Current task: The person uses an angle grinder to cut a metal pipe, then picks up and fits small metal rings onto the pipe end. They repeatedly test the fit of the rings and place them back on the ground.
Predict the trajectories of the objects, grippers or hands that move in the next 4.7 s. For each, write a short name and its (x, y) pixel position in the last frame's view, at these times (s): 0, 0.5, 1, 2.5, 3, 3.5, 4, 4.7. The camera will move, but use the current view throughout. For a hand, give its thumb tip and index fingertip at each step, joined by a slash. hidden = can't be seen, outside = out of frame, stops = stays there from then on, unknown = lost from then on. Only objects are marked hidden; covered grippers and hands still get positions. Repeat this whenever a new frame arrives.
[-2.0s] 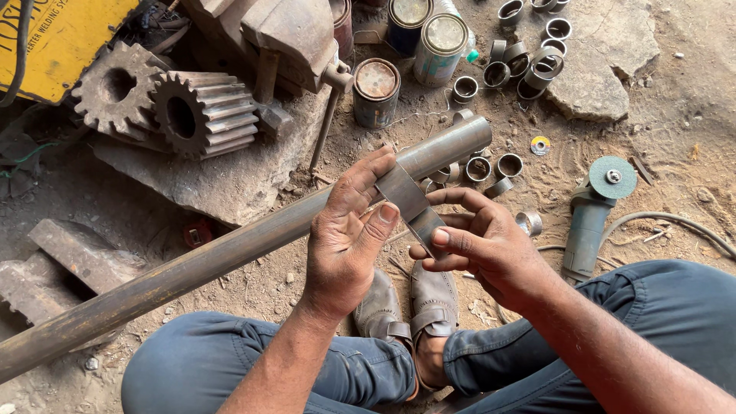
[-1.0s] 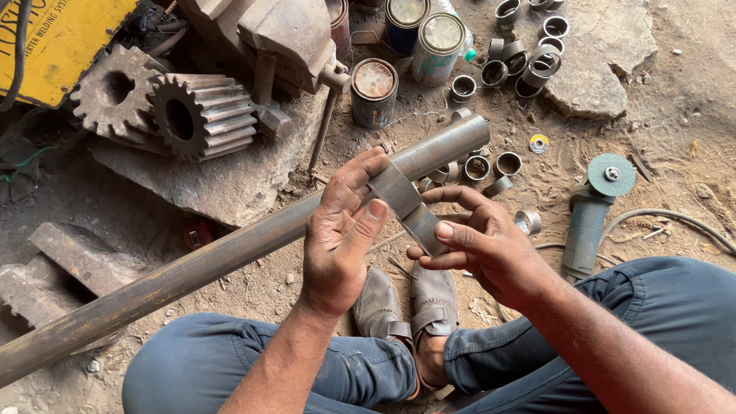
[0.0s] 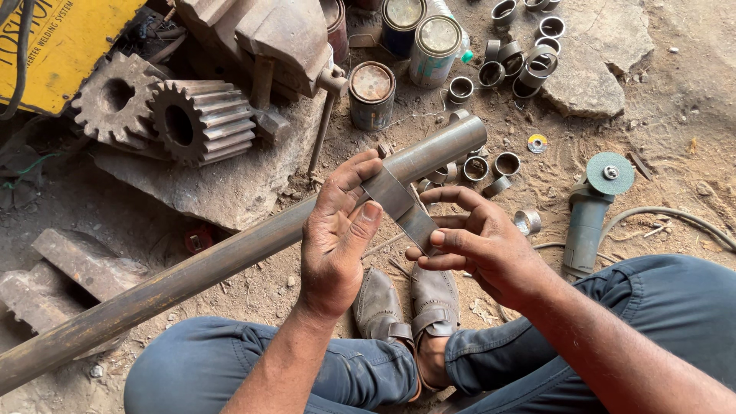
short steel ring: (389, 192) (396, 197) (396, 194) (382, 208) (387, 210) (402, 217) (405, 219) (404, 224)
short steel ring: (419, 227) (418, 226) (417, 221) hidden (415, 202) (432, 232) (439, 222) (434, 225)
left hand: (375, 206)/(378, 166) (387, 215)/(392, 177) (398, 219)/(392, 176) (394, 221)/(389, 174) (415, 227)/(397, 178) (427, 238)/(408, 182) (429, 245)/(409, 184) (432, 250)/(409, 179)
right hand: (437, 233)/(425, 199) (433, 227)/(425, 201) (436, 227)/(428, 198) (460, 216)/(449, 198) (434, 236)/(416, 219) (419, 265)/(419, 182) (428, 257)/(426, 190) (424, 259)/(419, 193)

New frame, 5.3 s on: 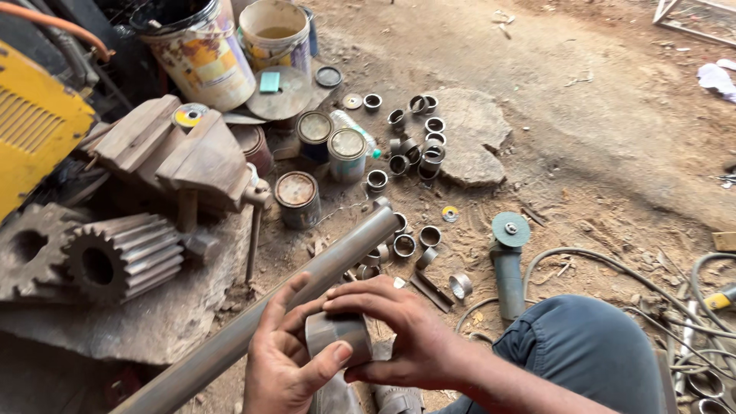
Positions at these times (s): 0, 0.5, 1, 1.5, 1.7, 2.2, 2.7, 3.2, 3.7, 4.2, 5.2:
short steel ring: (323, 339) (330, 340) (334, 329) (341, 321) (341, 322) (365, 293) (408, 162) (444, 209) (405, 203) stops
short steel ring: (352, 338) (362, 339) (363, 327) (370, 314) (371, 315) (400, 286) (434, 159) (453, 208) (420, 189) stops
left hand: (340, 347)/(302, 278) (345, 344)/(311, 283) (357, 351)/(315, 272) (361, 347)/(314, 265) (358, 347)/(317, 266) (315, 314)/(297, 265) (338, 338)/(323, 291) (348, 377)/(342, 318) (351, 385)/(342, 330) (346, 391)/(341, 337) (349, 400)/(342, 340)
right hand: (352, 379)/(327, 306) (350, 378)/(339, 315) (358, 358)/(340, 299) (361, 355)/(340, 293) (363, 352)/(342, 294) (378, 331)/(369, 257) (432, 185)/(421, 143) (447, 212)/(446, 199) (448, 209)/(439, 178) (438, 204)/(427, 181) (466, 245)/(447, 225)

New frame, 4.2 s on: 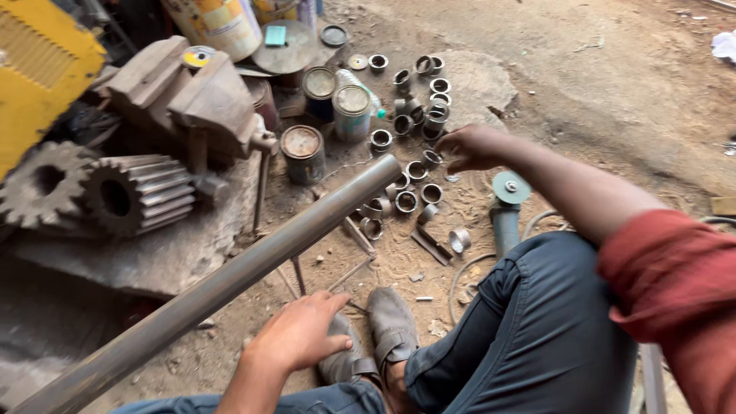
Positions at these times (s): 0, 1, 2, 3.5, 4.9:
shiny silver metal ring: (459, 239) (459, 239) (459, 239) (415, 173) (391, 177)
left hand: (349, 345)/(346, 295) (352, 352)/(347, 296) (377, 340)/(374, 268) (346, 327)/(341, 268) (341, 330)/(340, 273)
right hand: (448, 172)/(438, 149) (475, 211)/(457, 191) (428, 161)/(423, 149) (414, 181)/(413, 164) (395, 152)/(382, 160)

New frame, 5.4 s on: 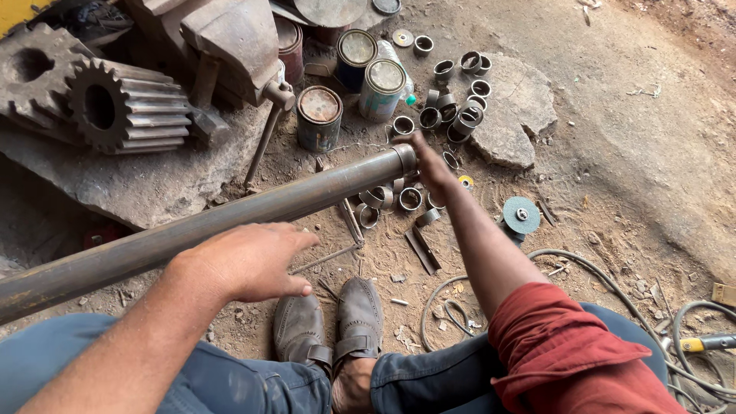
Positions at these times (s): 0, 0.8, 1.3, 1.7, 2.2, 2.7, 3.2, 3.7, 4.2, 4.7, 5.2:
left hand: (308, 293)/(315, 238) (286, 296)/(297, 241) (279, 297)/(290, 238) (277, 298)/(287, 240) (241, 218)/(236, 202) (240, 217)/(235, 210) (241, 220)/(234, 205) (241, 223)/(233, 207) (243, 222)/(233, 208) (245, 219)/(235, 208) (243, 224)/(234, 215)
right hand: (420, 133)/(397, 141) (406, 162)/(397, 140) (413, 156)/(405, 141) (413, 154)/(404, 140) (407, 141)/(401, 148) (423, 154)/(415, 136) (418, 160)/(408, 133) (421, 154)/(409, 133) (419, 155)/(407, 135) (426, 143)/(411, 130) (427, 111)/(395, 121)

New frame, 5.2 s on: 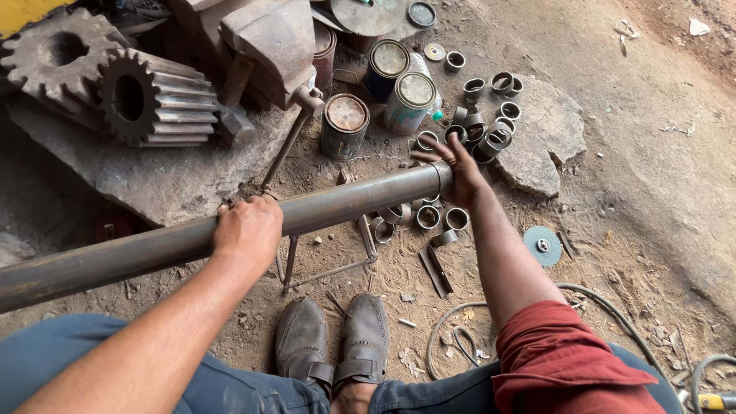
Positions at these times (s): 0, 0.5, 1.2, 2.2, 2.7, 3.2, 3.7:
left hand: (261, 228)/(253, 217) (262, 223)/(254, 212) (265, 225)/(259, 215) (261, 236)/(260, 212) (258, 237)/(258, 216) (257, 233)/(251, 212) (276, 246)/(264, 187)
right hand: (459, 131)/(423, 136) (467, 125)/(429, 126) (477, 121)/(445, 119) (488, 128)/(457, 121) (475, 130)/(431, 124) (449, 122)/(444, 116) (505, 172)/(504, 166)

